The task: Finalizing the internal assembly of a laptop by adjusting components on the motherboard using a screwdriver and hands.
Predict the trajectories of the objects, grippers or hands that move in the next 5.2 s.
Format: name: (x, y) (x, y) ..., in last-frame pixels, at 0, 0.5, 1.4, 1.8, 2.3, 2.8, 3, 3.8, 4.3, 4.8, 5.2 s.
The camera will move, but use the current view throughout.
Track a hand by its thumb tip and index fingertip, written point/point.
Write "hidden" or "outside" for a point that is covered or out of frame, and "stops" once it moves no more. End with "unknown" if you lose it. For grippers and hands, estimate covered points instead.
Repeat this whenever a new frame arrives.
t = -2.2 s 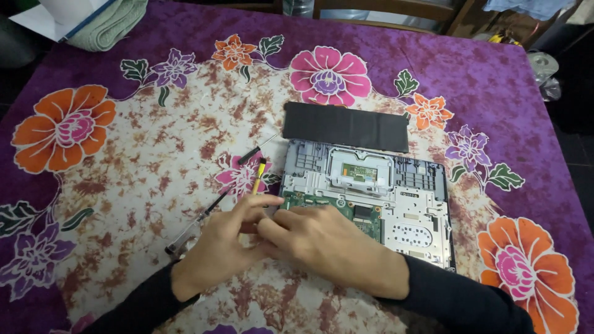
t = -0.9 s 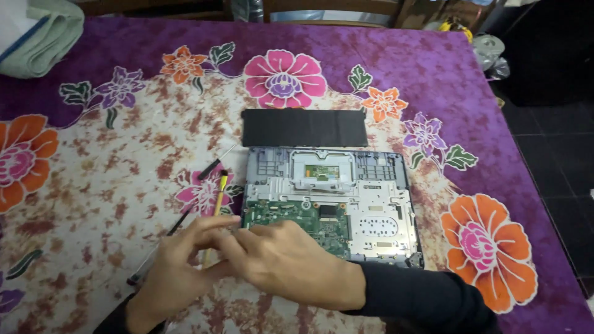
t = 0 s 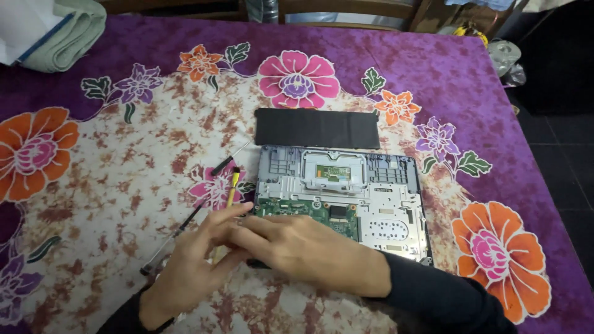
red precision screwdriver: (239, 223) (228, 233) hidden hidden hidden hidden hidden hidden hidden hidden hidden
left hand: (251, 251)/(250, 205) (257, 266)/(255, 207) (255, 255)/(262, 210) (253, 253)/(252, 204) (259, 252)/(276, 208) (256, 257)/(249, 208) (255, 261)/(249, 211) (255, 260)/(250, 212) (254, 262)/(246, 211) (255, 259)/(250, 201) (257, 262)/(254, 205)
right hand: (254, 246)/(230, 235) (254, 246)/(245, 245) (259, 250)/(247, 246) (254, 250)/(229, 246) (267, 244)/(259, 249) (262, 252)/(232, 239) (253, 250)/(238, 244) (263, 246)/(237, 249) (246, 251)/(228, 251) (249, 248)/(235, 252) (243, 254)/(240, 251)

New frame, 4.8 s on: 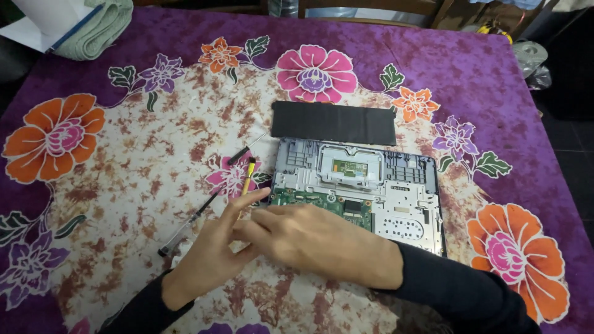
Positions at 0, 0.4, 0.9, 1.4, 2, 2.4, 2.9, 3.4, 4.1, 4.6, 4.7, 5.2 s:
left hand: (269, 245)/(266, 189) (271, 249)/(270, 193) (269, 245)/(265, 192) (268, 244)/(260, 204) (269, 251)/(262, 192) (272, 247)/(264, 196) (268, 245)/(259, 192) (267, 243)/(270, 194) (267, 251)/(264, 193) (264, 242)/(269, 192) (268, 250)/(273, 193) (267, 246)/(266, 194)
right hand: (265, 233)/(252, 235) (259, 238)/(256, 235) (266, 235)/(238, 237) (261, 233)/(244, 231) (257, 240)/(257, 236) (266, 231)/(267, 232) (258, 231)/(260, 231) (265, 241)/(252, 238) (257, 238)/(260, 234) (265, 243)/(248, 238) (265, 241)/(268, 244) (255, 231)/(269, 237)

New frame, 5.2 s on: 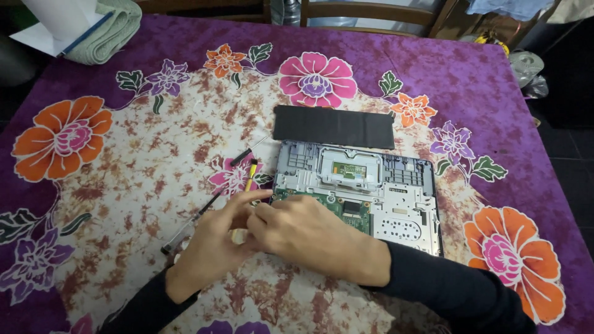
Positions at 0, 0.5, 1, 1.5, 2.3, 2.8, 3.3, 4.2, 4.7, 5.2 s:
red precision screwdriver: (254, 205) (254, 206) (254, 207) (253, 208) (253, 204) (255, 205) hidden hidden (324, 218) (379, 230)
left hand: (268, 243)/(268, 192) (266, 237)/(272, 194) (270, 244)/(275, 194) (269, 242)/(268, 197) (267, 240)/(266, 188) (264, 239)/(268, 188) (271, 252)/(269, 190) (270, 241)/(267, 185) (272, 203)/(283, 181) (341, 224)/(350, 220)
right hand: (257, 227)/(270, 232) (261, 232)/(253, 230) (266, 232)/(268, 236) (260, 224)/(272, 231) (259, 221)/(268, 229) (264, 233)/(255, 230) (262, 229)/(272, 236) (260, 226)/(264, 225) (332, 221)/(327, 211) (395, 232)/(386, 224)

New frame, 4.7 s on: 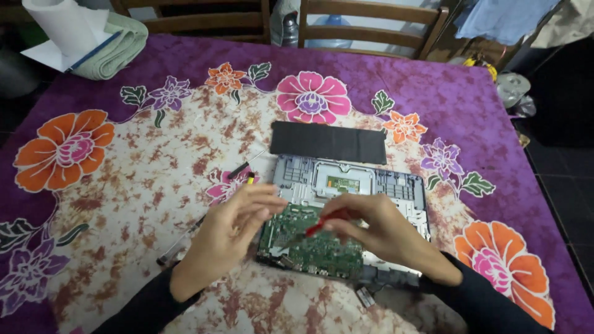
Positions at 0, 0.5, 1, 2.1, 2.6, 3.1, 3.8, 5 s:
red precision screwdriver: (317, 227) (370, 239) (370, 239) (375, 245) (371, 239) (366, 236) (365, 240) (386, 224)
left hand: (268, 212)/(279, 191) (333, 233)/(343, 230) (345, 249)/(348, 236) (354, 257)/(354, 240) (352, 242)/(350, 236) (346, 239)/(345, 234) (343, 240)/(344, 238) (336, 236)/(335, 227)
right hand: (324, 231)/(321, 221) (385, 241)/(376, 233) (392, 246)/(387, 247) (393, 255)/(386, 242) (387, 253)/(385, 236) (381, 249)/(378, 233) (380, 250)/(375, 236) (401, 231)/(397, 217)

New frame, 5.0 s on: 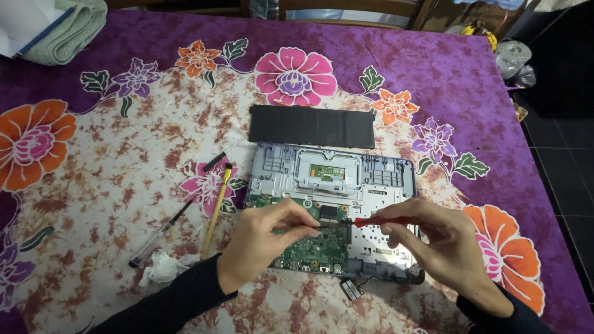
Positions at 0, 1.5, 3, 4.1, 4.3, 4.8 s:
red precision screwdriver: (366, 222) (344, 255) (322, 238) (320, 241) (318, 242) hidden
left hand: (313, 234)/(312, 225) (287, 265)/(311, 252) (328, 265)/(333, 227) (325, 268)/(335, 222) (329, 274)/(333, 223) (325, 281)/(345, 218)
right hand: (382, 230)/(378, 214) (359, 262)/(349, 253) (341, 270)/(306, 237) (332, 271)/(303, 250) (324, 265)/(311, 250) (326, 274)/(321, 269)

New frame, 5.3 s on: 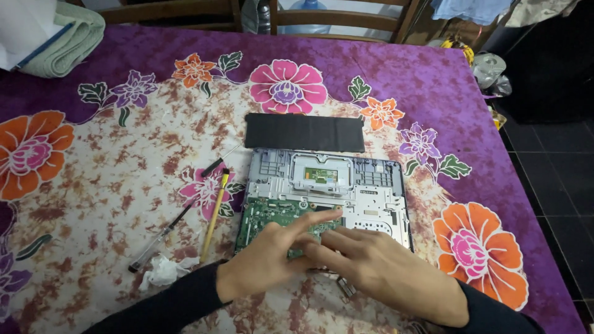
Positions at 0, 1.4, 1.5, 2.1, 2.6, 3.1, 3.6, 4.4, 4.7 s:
red precision screwdriver: hidden (321, 260) (320, 257) (322, 255) (322, 255) (319, 247) (323, 257) (326, 259) (321, 252)
left hand: (327, 264)/(341, 212) (332, 276)/(342, 226) (332, 275)/(336, 233) (328, 272)/(343, 212) (333, 272)/(344, 222) (325, 263)/(341, 216) (329, 272)/(344, 222) (333, 271)/(341, 213) (330, 270)/(338, 205)
right hand: (333, 262)/(310, 253) (325, 265)/(318, 255) (314, 270)/(317, 252) (330, 271)/(313, 245) (311, 267)/(323, 255) (315, 260)/(308, 246) (329, 267)/(318, 249) (328, 270)/(316, 241) (337, 266)/(317, 258)

